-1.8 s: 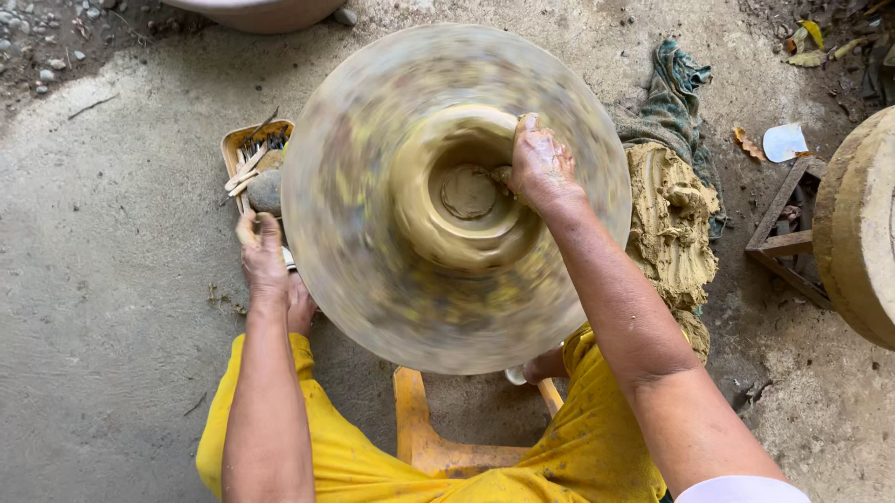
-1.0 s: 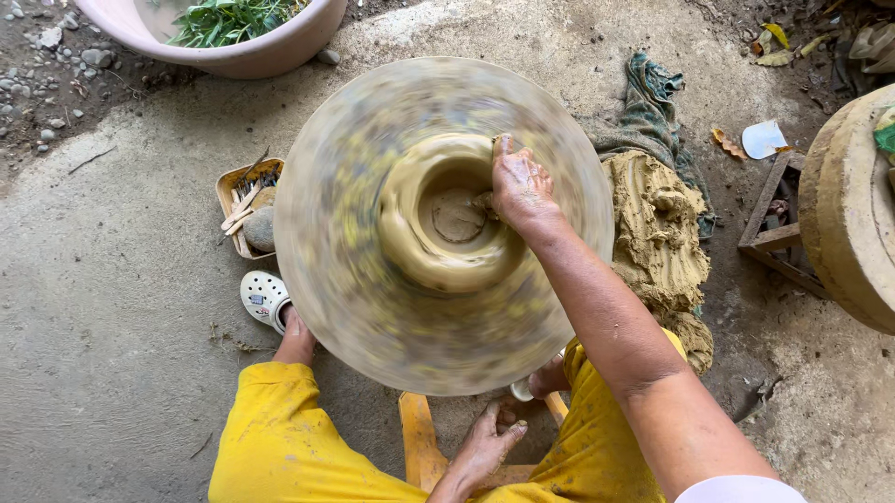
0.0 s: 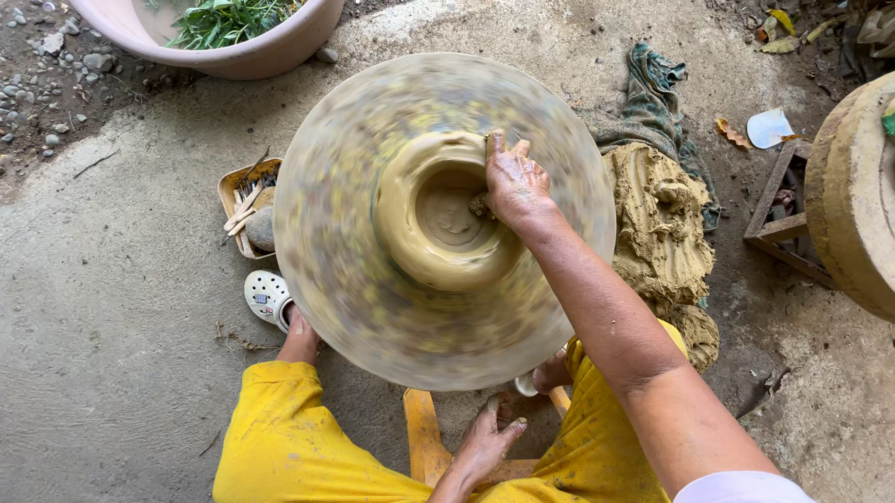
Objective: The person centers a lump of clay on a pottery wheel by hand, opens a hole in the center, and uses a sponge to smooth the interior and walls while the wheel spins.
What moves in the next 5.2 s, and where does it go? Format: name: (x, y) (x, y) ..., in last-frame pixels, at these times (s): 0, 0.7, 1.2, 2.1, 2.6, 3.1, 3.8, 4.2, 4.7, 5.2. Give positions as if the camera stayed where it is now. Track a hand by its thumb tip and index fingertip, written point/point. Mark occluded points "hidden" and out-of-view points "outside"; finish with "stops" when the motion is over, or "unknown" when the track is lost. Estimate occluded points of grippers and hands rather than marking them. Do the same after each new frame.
red sponge cloth: hidden hidden (723, 446) (723, 446) (723, 446) (742, 441) (691, 497) outside outside (679, 492)
left hand: (523, 423)/(506, 401) (517, 424)/(502, 398) (507, 436)/(494, 405) (486, 442)/(472, 411) (480, 439)/(469, 406) (475, 447)/(464, 412) (511, 460)/(497, 419) (504, 468)/(488, 430) (506, 471)/(490, 433) (589, 470)/(591, 433)
right hand: (496, 200)/(500, 139) (672, 122)/(702, 86) (781, 225)/(767, 218) (575, 441)/(577, 416) (653, 502)/(648, 478) (674, 390)/(677, 377) (602, 457)/(598, 440) (607, 457)/(605, 446) (601, 451)/(600, 446) (624, 450)/(622, 448)

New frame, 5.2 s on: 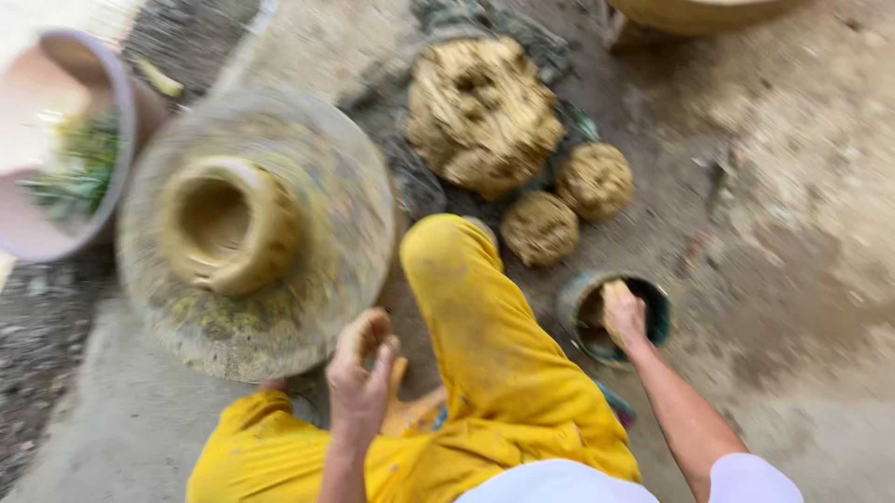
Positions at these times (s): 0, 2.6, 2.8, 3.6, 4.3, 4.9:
round pottery wheel: (256, 235) (262, 217) (254, 226) (274, 221) (278, 219) (281, 218)
red sponge cloth: (615, 300) hidden (53, 210) (154, 218) (135, 213) (129, 209)
left hand: (394, 345)/(382, 317) (267, 336)/(242, 356) (264, 337)/(232, 359) (270, 331)/(260, 357) (296, 336)/(296, 359) (285, 328)/(290, 357)

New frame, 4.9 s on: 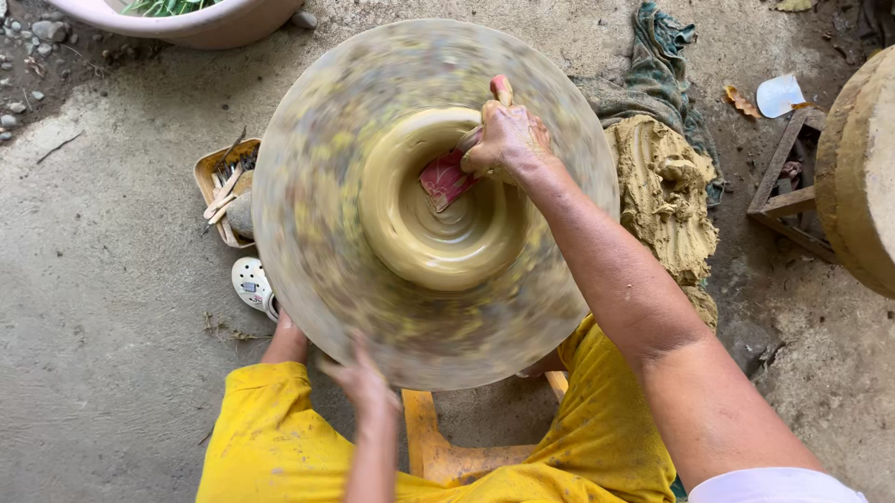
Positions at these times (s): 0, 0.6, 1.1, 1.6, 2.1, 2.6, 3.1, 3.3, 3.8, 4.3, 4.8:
red sponge cloth: (450, 175) (444, 178) (454, 173) (459, 171) (462, 166) (463, 166) (464, 167) (468, 163) stops
left hand: (357, 326)/(317, 345) (376, 349)/(333, 352) (307, 312)/(286, 316) (269, 244)/(241, 239) (267, 272)/(238, 274) (313, 304)/(258, 300) (405, 365)/(374, 369) (285, 298)/(260, 302) (237, 247)/(216, 238) (281, 300)/(239, 298) (352, 346)/(310, 350)
right hand: (468, 169)/(486, 145) (465, 166)/(480, 140) (475, 173)/(493, 150) (478, 169)/(495, 149) (482, 163)/(499, 140) (485, 165)/(503, 141) (486, 165)/(506, 143) (489, 165)/(507, 145) (493, 161)/(508, 140) (493, 162)/(511, 144) (497, 157)/(513, 135)

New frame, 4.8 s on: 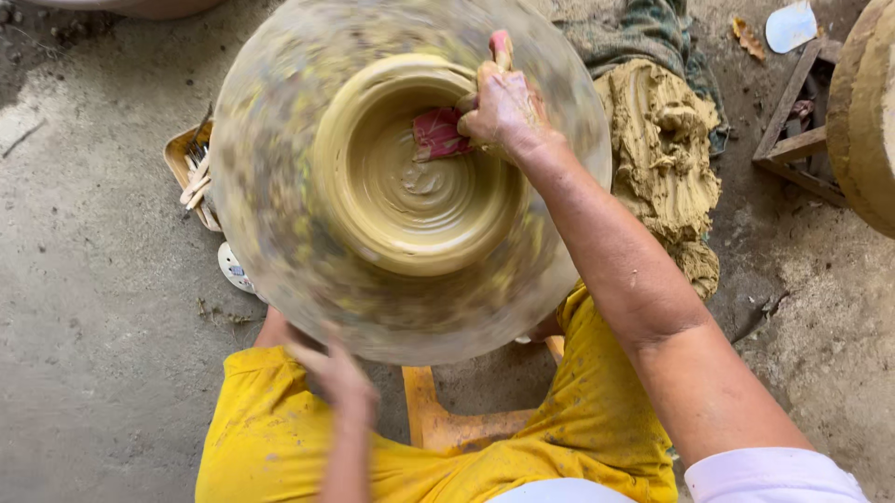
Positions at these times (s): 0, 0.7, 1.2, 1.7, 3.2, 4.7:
left hand: (333, 327)/(293, 332) (208, 244)/(184, 237) (268, 310)/(234, 318) (511, 390)/(505, 368) (366, 326)/(381, 352) (402, 340)/(359, 341)

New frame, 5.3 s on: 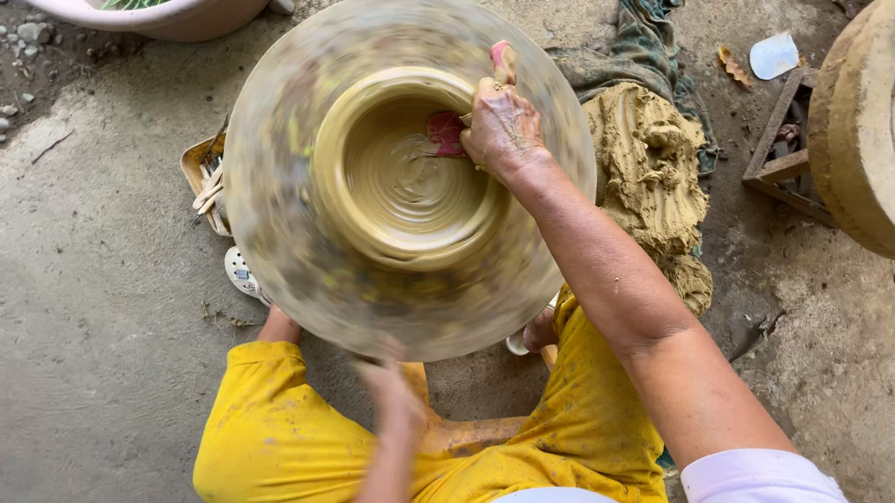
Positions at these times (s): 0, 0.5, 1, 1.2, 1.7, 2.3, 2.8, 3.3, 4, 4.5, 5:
left hand: (385, 334)/(353, 344) (424, 345)/(427, 346) (344, 275)/(349, 267) (240, 213)/(233, 223) (462, 369)/(469, 339) (404, 336)/(386, 350) (291, 266)/(259, 271) (233, 215)/(213, 212) (236, 241)/(240, 242) (241, 237)/(196, 236) (325, 277)/(245, 279)
right hand: (479, 130)/(489, 103) (478, 127)/(489, 103) (480, 132)/(491, 111) (479, 132)/(489, 108) (478, 127)/(488, 104) (482, 127)/(489, 107) (483, 122)/(492, 101) (481, 122)/(489, 102) (482, 116)/(490, 102) stops

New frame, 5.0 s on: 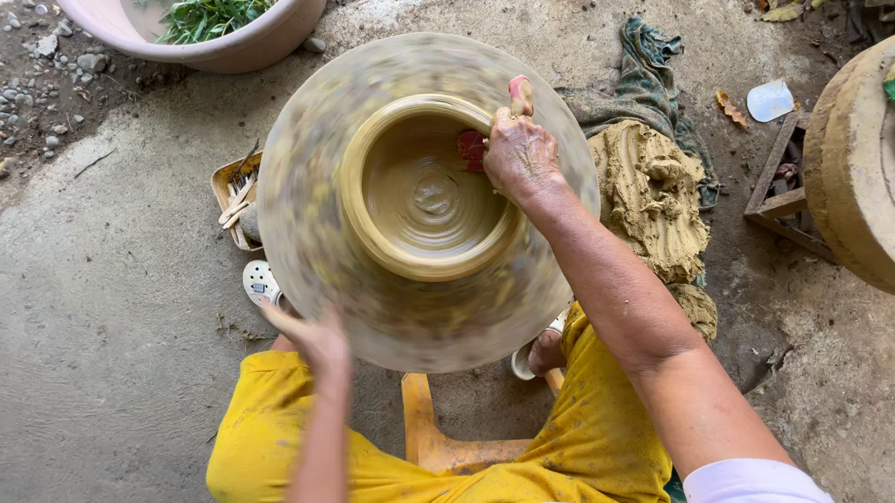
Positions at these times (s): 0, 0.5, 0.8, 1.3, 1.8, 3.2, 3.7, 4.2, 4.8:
left hand: (342, 294)/(267, 294) (405, 342)/(337, 345) (270, 249)/(247, 255) (320, 301)/(276, 297) (372, 330)/(332, 339) (255, 262)/(255, 268) (316, 294)/(271, 290) (379, 326)/(330, 333) (509, 393)/(505, 377)
right hand: (498, 144)/(506, 135) (499, 139)/(506, 131) (497, 145)/(508, 135) (503, 142)/(509, 135) (502, 140)/(511, 132) (506, 142)/(511, 131) (511, 146)/(514, 132) (506, 140)/(511, 129) (476, 155)/(506, 119)

